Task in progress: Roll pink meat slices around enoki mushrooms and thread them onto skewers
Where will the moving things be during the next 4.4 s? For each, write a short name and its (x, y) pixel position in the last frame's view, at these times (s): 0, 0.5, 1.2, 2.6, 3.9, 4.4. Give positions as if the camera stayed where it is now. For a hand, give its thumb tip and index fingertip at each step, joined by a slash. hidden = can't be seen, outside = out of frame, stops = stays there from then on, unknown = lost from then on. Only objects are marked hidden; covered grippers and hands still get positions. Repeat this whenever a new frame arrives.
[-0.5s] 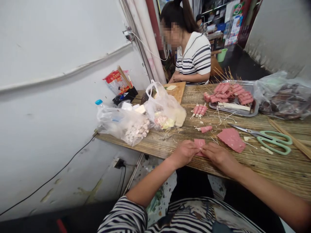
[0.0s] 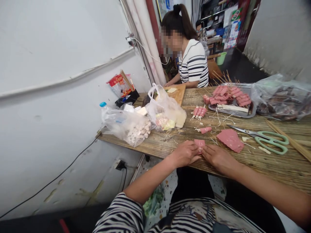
left hand: (203, 158)/(202, 153) (201, 148)/(202, 147) (202, 152)/(200, 151) (202, 150)/(201, 151) stops
right hand: (205, 155)/(200, 154) (204, 146)/(203, 150) (205, 145)/(205, 148) (200, 149)/(203, 153) (204, 147)/(203, 149) (202, 149)/(200, 152)

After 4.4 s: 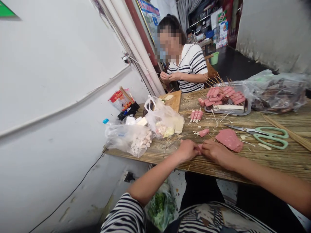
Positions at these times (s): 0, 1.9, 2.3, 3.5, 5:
left hand: (200, 153)/(200, 153) (203, 150)/(202, 151) (203, 147)/(201, 151) (204, 145)/(202, 146) (204, 146)/(207, 144)
right hand: (201, 153)/(201, 156) (202, 149)/(204, 152) (202, 147)/(205, 150) (200, 144)/(204, 148) (234, 154)/(230, 152)

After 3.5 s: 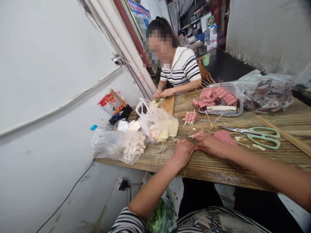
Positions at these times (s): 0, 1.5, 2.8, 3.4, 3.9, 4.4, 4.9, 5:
meat and enoki roll: (199, 134) (204, 136) (209, 164) (209, 164) (209, 163) (208, 162) (205, 157) (204, 156)
bamboo skewer: hidden (215, 148) (220, 173) (221, 173) (221, 173) (219, 171) (216, 166) (215, 164)
left hand: (199, 149)/(198, 149) (199, 150)/(203, 147) stops
right hand: (196, 147)/(199, 152) (230, 157)/(226, 154) (247, 200)/(228, 180) (246, 200)/(226, 181) (246, 199)/(225, 181) (244, 197)/(224, 177) (240, 189)/(222, 173) (238, 186)/(221, 171)

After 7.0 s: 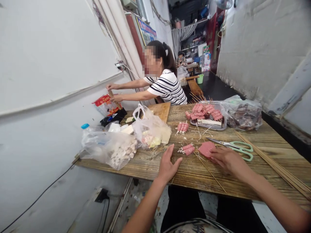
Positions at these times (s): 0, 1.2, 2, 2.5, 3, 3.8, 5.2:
pink meat slice: (207, 150) (191, 168) stops
enoki mushroom bunch: (210, 122) (207, 120) (218, 118) (212, 117) (214, 111) (195, 145) (186, 153)
left hand: (180, 158)/(174, 145) (172, 154)/(174, 145) (216, 120)/(216, 122) (211, 113)/(211, 112) (214, 111)/(212, 112) (192, 145)/(194, 146) (186, 156)/(189, 147)
right hand: (212, 156)/(209, 158) (216, 121)/(218, 124) (218, 121)/(214, 121) (215, 123)/(215, 126) (212, 117)/(215, 122) (201, 143)/(205, 147) (185, 153)/(186, 153)

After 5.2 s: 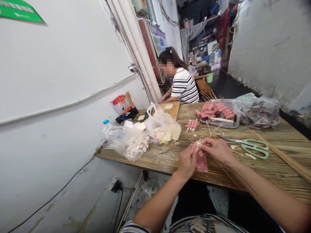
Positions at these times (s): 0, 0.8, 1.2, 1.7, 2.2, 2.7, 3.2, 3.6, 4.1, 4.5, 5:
enoki mushroom bunch: (198, 145) (198, 144) (199, 141) (200, 147) (204, 145) (204, 148) (188, 142) (188, 139) (195, 140) (205, 147) (203, 149)
thin enoki strand: hidden hidden hidden hidden hidden hidden (231, 124) (222, 108) hidden hidden hidden
left hand: (198, 149)/(200, 141) (199, 147)/(197, 137) (197, 140)/(197, 138) (202, 141)/(203, 139) (207, 141)/(209, 143) (208, 140)/(206, 146) (186, 135)/(187, 136) (185, 134)/(186, 136) (193, 137)/(194, 138) (203, 154)/(208, 149) (201, 150)/(207, 146)
right hand: (197, 146)/(197, 147) (202, 146)/(203, 147) (204, 149)/(201, 147) (208, 146)/(203, 141) (209, 141)/(206, 142) (205, 139)/(207, 141) (240, 115)/(239, 118) (225, 107)/(227, 111) (198, 145)/(195, 144) (204, 150)/(203, 154) (202, 153)/(203, 154)

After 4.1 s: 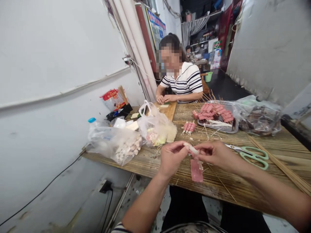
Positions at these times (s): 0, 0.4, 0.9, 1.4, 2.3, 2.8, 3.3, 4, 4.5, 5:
enoki mushroom bunch: (192, 150) (203, 159) (201, 161) (200, 163) (197, 172) (198, 173) (198, 173) (193, 171) (190, 169) hidden
left hand: (190, 146)/(191, 147) (200, 168)/(207, 163) (199, 162)/(206, 157) (199, 165)/(201, 160) (196, 176)/(199, 175) (199, 182)/(199, 177) (199, 176)/(201, 176) (198, 172)/(199, 170) (189, 158)/(191, 157) (200, 174)/(200, 172)
right hand: (195, 155)/(191, 152) (203, 162)/(201, 166) (200, 166)/(200, 165) (199, 167)/(200, 164) (201, 177)/(197, 178) (202, 181)/(198, 177) (200, 175)/(198, 178) (204, 182)/(196, 176) (200, 175)/(198, 177) (199, 173)/(199, 177)

